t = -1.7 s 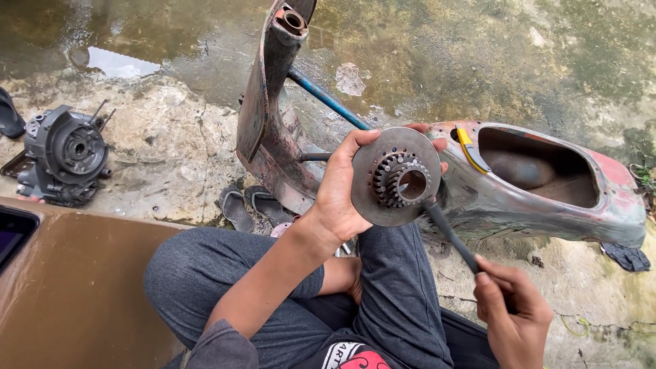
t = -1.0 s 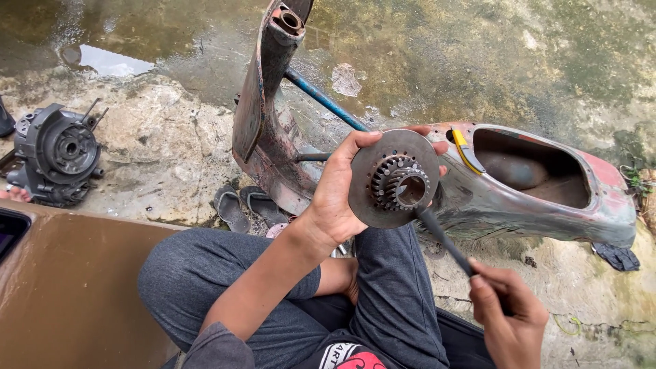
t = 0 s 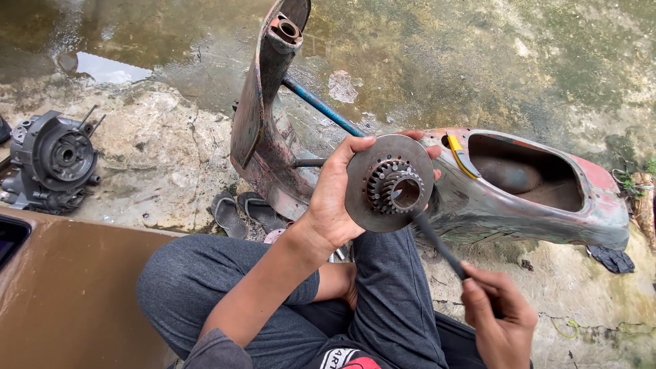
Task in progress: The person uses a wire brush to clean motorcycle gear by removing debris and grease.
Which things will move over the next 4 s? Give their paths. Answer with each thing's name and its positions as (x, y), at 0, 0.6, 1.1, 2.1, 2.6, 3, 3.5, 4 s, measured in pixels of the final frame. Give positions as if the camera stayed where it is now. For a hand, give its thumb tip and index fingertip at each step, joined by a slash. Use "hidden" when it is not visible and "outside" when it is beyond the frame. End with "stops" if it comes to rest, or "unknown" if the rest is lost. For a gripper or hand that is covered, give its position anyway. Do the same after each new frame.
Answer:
right hand: (467, 288)/(463, 269) (481, 284)/(478, 265) (471, 285)/(468, 266) (455, 290)/(454, 271) (456, 289)/(456, 271) (475, 280)/(474, 263) (472, 283)/(469, 265) (470, 287)/(466, 270)

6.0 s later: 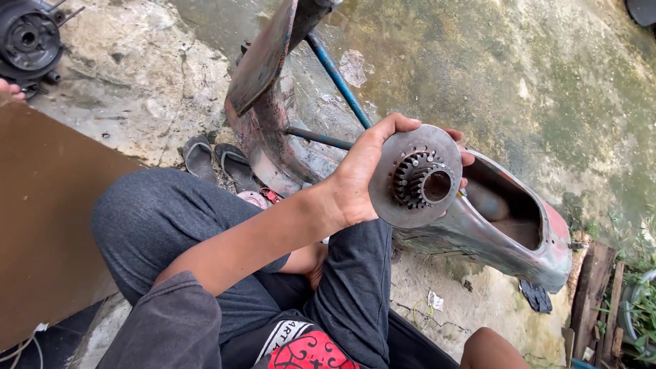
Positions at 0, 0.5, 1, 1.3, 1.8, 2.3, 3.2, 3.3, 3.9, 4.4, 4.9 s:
metal gear on round plate: (416, 176) (422, 178) (436, 188) (451, 187) (477, 197) (472, 211) (471, 218) (470, 217) (473, 226) (476, 227) (487, 234)
dark gray wire brush: hidden hidden (582, 365) (474, 291) (480, 303) (464, 277) (462, 279) (471, 279) (472, 285) (461, 282) (453, 283)
left hand: (414, 127)/(457, 135) (419, 129)/(463, 137) (431, 132)/(487, 145) (442, 131)/(498, 135) (469, 143)/(522, 153) (474, 164)/(516, 171) (465, 168)/(509, 175) (464, 167)/(508, 174) (471, 177)/(509, 184) (475, 180)/(515, 186) (486, 190)/(523, 194)

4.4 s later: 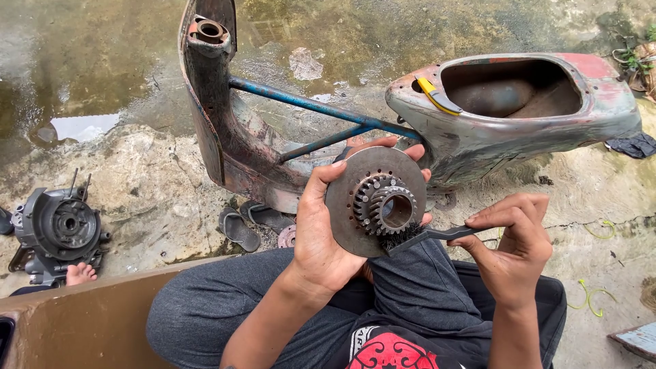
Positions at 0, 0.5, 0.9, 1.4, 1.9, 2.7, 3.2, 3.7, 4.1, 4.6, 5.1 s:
metal gear on round plate: (376, 202) (384, 205) (388, 203) (394, 205) (397, 207) (382, 197) (375, 198) (368, 193) (378, 196) stops
dark gray wire brush: (436, 235) (428, 241) (434, 235) (440, 236) (449, 235) (433, 229) (456, 216) (446, 230) (432, 235) (422, 241) (435, 231)
left hand: (342, 165)/(391, 138) (350, 172)/(400, 141) (356, 176)/(398, 142) (365, 181)/(408, 144) (366, 189)/(405, 145) (349, 166)/(394, 136) (339, 161)/(385, 137) (333, 160)/(379, 130) (347, 163)/(393, 137) stops
right hand: (448, 238)/(472, 227) (441, 242)/(462, 226) (447, 234)/(465, 221) (448, 230)/(466, 220) (450, 229)/(469, 220) (447, 227)/(468, 217) (462, 219)/(485, 210) (456, 235)/(479, 220) (442, 239)/(466, 226) (431, 244)/(453, 228) (444, 233)/(466, 218)

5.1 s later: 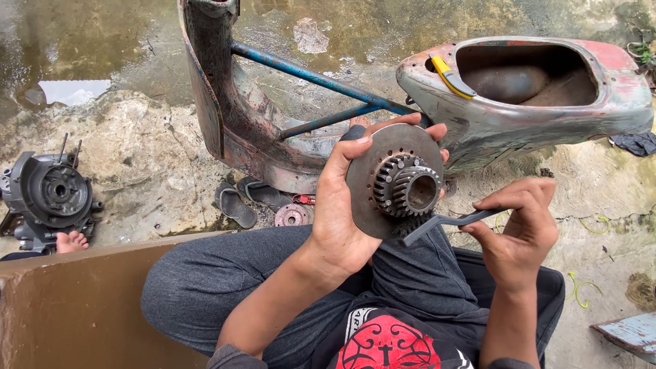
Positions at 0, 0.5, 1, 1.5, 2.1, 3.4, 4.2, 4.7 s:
dark gray wire brush: (448, 220) (479, 204) (460, 223) (466, 218) (471, 216) stops
right hand: (458, 223)/(481, 209) (484, 209)/(507, 201) (468, 224)/(491, 214) (471, 221)/(497, 213) (472, 223)/(499, 211) stops

